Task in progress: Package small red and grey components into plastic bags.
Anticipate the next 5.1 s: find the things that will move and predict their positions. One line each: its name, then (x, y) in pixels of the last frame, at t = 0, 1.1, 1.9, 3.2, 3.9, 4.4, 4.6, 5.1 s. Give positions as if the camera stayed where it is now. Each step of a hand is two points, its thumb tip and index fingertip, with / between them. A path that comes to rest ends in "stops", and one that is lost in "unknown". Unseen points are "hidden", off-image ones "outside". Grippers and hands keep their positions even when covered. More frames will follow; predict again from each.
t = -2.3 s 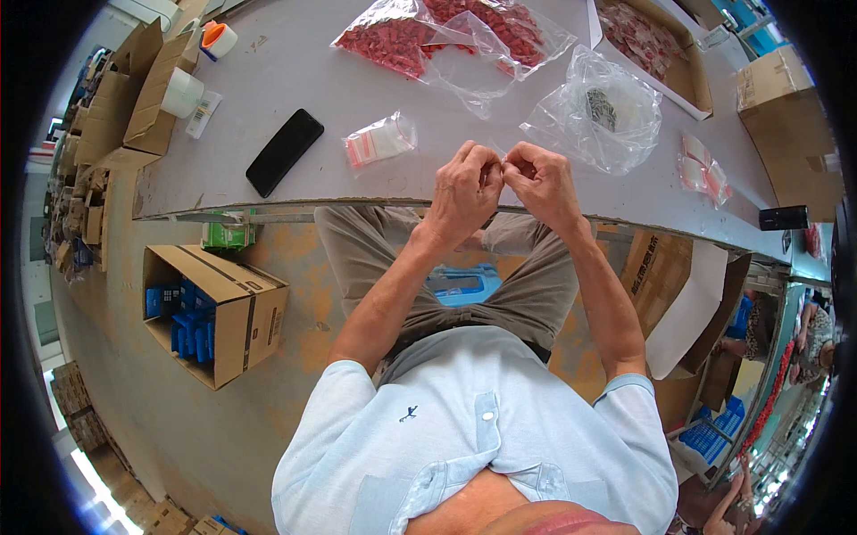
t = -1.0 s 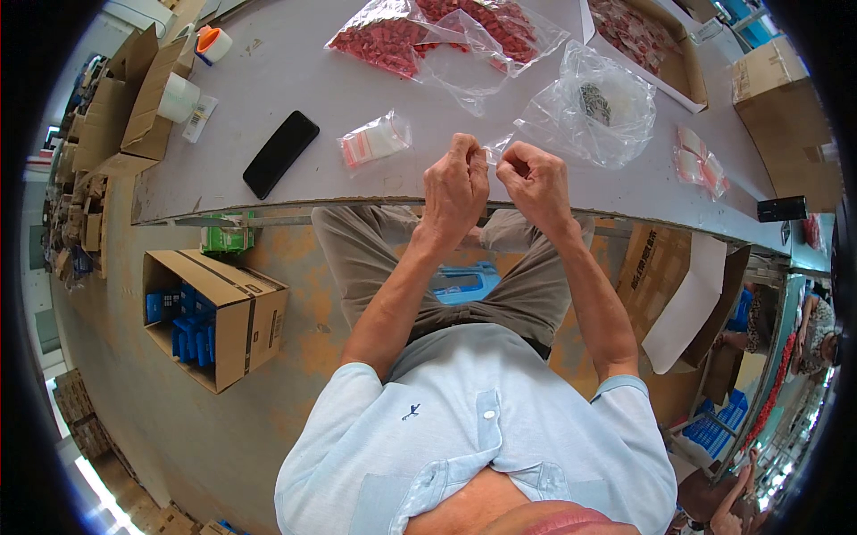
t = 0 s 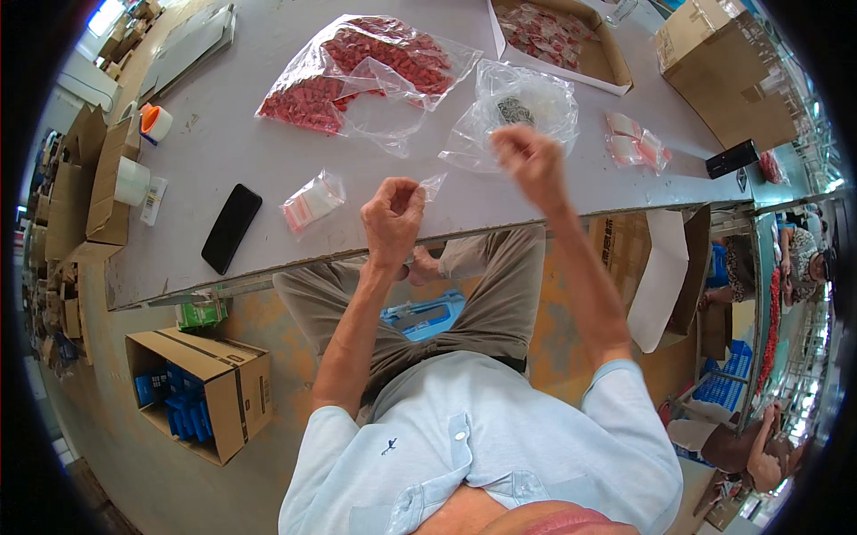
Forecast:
small clear zip bag: (431, 187) (435, 180) (430, 176) (434, 177) (431, 177) (417, 174) stops
small red plastic piece: hidden hidden hidden hidden (383, 100) (420, 172) hidden hidden
left hand: (418, 192)/(415, 189) (424, 181)/(421, 181) (421, 178)/(420, 176) (422, 175)/(420, 174) (421, 176)/(418, 175) (408, 174)/(405, 172) stops
right hand: (492, 145)/(490, 146) (517, 109)/(513, 107) (440, 177)/(438, 172) (391, 108)/(381, 97) (386, 101)/(381, 97) (424, 175)/(418, 160) (421, 177)/(421, 173) (385, 121)/(383, 110)

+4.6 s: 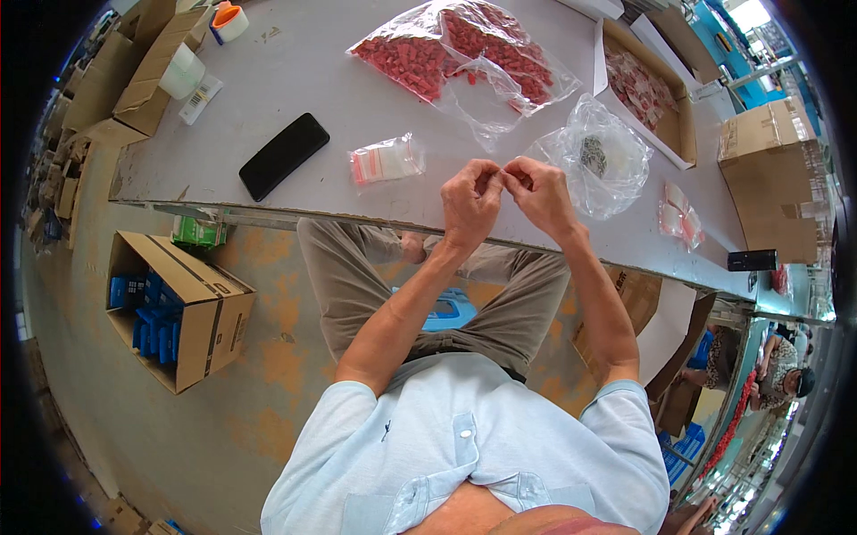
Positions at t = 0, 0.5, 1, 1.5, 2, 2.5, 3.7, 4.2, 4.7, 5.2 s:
small clear zip bag: (502, 175) (503, 173) (502, 176) (504, 175) (511, 181) (517, 190) (518, 206) (517, 213) (518, 213) (517, 228)
small red plastic piece: (471, 79) (471, 79) (471, 86) (507, 171) hidden hidden hidden hidden hidden hidden
left hand: (495, 172)/(494, 170) (493, 170)/(490, 166) (492, 172)/(492, 168) (495, 172)/(494, 168) (504, 177)/(499, 176) (503, 181)/(501, 186) (515, 204)/(510, 196) (515, 217)/(510, 210) (511, 201)/(509, 188) (506, 219)/(510, 204)
right hand: (500, 178)/(499, 173) (481, 110)/(481, 98) (475, 86)/(473, 79) (508, 178)/(509, 169) (515, 181)/(521, 177) (522, 194)/(520, 190) (525, 209)/(526, 204) (526, 211)/(524, 207) (530, 212)/(532, 209) (526, 222)/(524, 216)

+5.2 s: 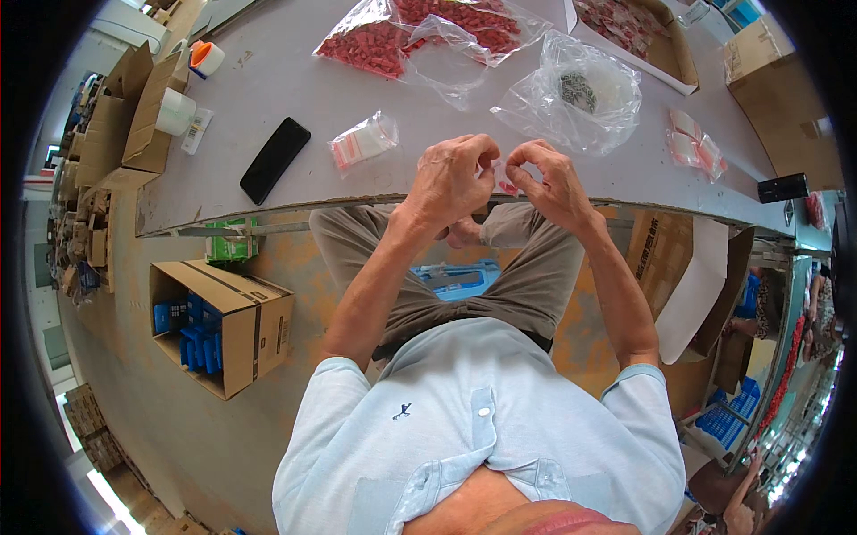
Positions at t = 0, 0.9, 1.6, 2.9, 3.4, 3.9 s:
small clear zip bag: (505, 179) (497, 188) (486, 180) (499, 183) (517, 196) (534, 196)
left hand: (491, 172)/(492, 156) (487, 159)/(489, 161) (489, 169)/(489, 163) (492, 167)/(490, 163) (508, 177)/(508, 175) (472, 162)/(469, 162)
right hand: (512, 171)/(511, 166) (509, 173)/(504, 176) (500, 168)/(497, 162) (516, 174)/(516, 169) (531, 191)/(532, 186) (547, 193)/(543, 192)

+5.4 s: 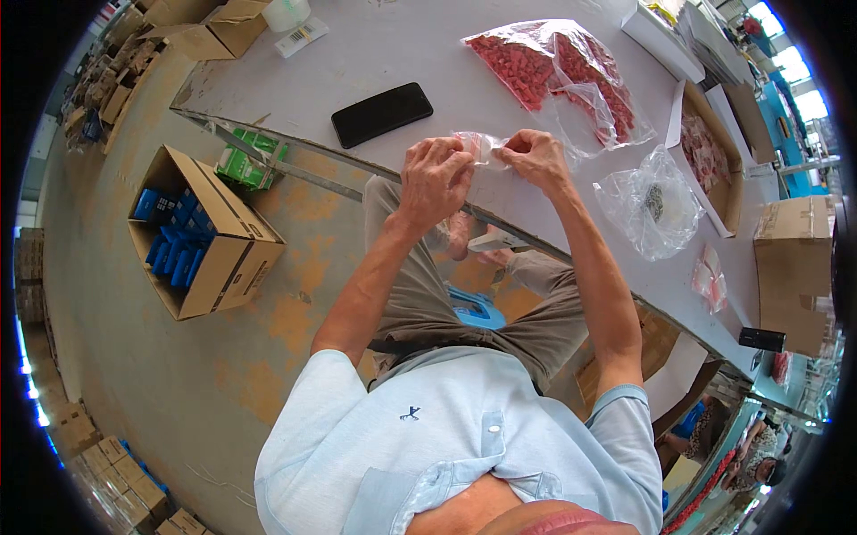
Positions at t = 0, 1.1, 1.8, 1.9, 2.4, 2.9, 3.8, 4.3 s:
small clear zip bag: hidden (526, 167) (532, 161) (543, 151) (590, 211) (567, 214) (566, 223) (572, 218)
left hand: (467, 170)/(470, 159) (466, 169)/(471, 157) (502, 189)/(508, 167) (500, 186)/(506, 164) (558, 188)/(556, 167) (550, 205)/(551, 201) (568, 222)/(561, 215) (567, 223)/(566, 220)
right hand: (501, 151)/(506, 149) (534, 161)/(535, 161) (544, 162)/(544, 154) (558, 162)/(557, 155) (592, 210)/(588, 206) (587, 225)/(584, 220) (575, 216)/(569, 217) (577, 222)/(576, 219)

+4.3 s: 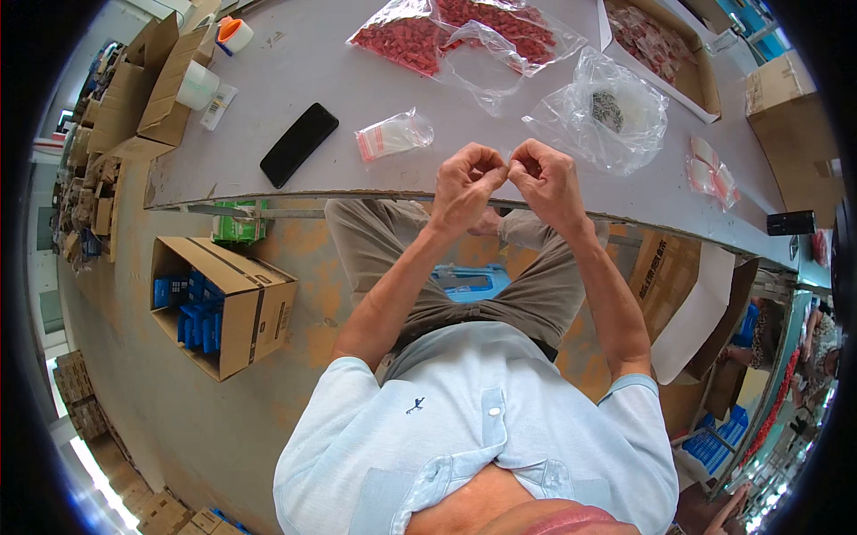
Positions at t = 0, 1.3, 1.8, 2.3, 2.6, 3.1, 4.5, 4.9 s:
small clear zip bag: (508, 163) (509, 150) (510, 152) (512, 148) (515, 143) (519, 139) (515, 141) (523, 136)
left hand: (503, 170)/(502, 168) (498, 156)/(493, 153) (496, 155)/(492, 152) (508, 157)/(506, 156) (507, 152)/(501, 150) (504, 151)/(502, 145) (504, 137)/(502, 135) (515, 137)/(513, 137)
right hand: (514, 166)/(514, 162) (519, 155)/(522, 158) (518, 161)/(521, 164) (522, 161)/(527, 165) (524, 160)/(533, 170) (593, 127)/(592, 124) (597, 104)/(589, 104) (532, 138)/(530, 139)

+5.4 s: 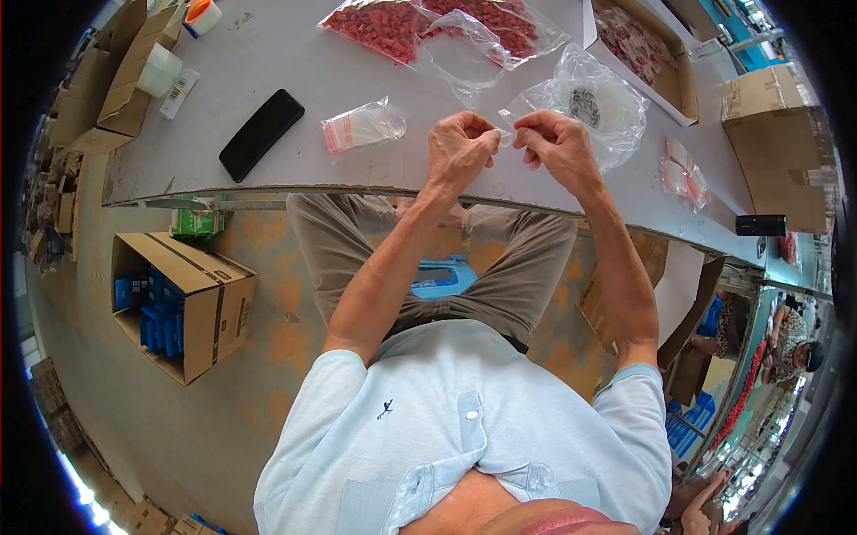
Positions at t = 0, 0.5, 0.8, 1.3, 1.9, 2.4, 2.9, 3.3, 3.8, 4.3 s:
small clear zip bag: (506, 136) (479, 124) (470, 119) (474, 122) (469, 118) (468, 125) (458, 119) (447, 117) (451, 135) (459, 131)
small red plastic piece: hidden hidden hidden hidden (452, 49) (472, 122) hidden hidden hidden hidden
small red plastic piece: hidden hidden hidden hidden (437, 52) (437, 52) (437, 52) (446, 82) (457, 124) (464, 119)
left hand: (495, 131)/(494, 132) (456, 112)/(458, 117) (458, 119)/(459, 118) (464, 123)/(464, 119) (459, 118)/(458, 117) (456, 118)/(456, 118) (448, 116)/(449, 116) (436, 119)/(436, 117) (444, 116)/(445, 116) (452, 123)/(454, 118)
right hand: (523, 128)/(516, 127) (531, 119)/(524, 118) (511, 103)/(504, 100) (444, 41)/(438, 29) (454, 49)/(451, 44) (477, 129)/(471, 113) (472, 96)/(473, 92) (438, 60)/(437, 58) (462, 130)/(471, 125) (467, 126)/(473, 117)

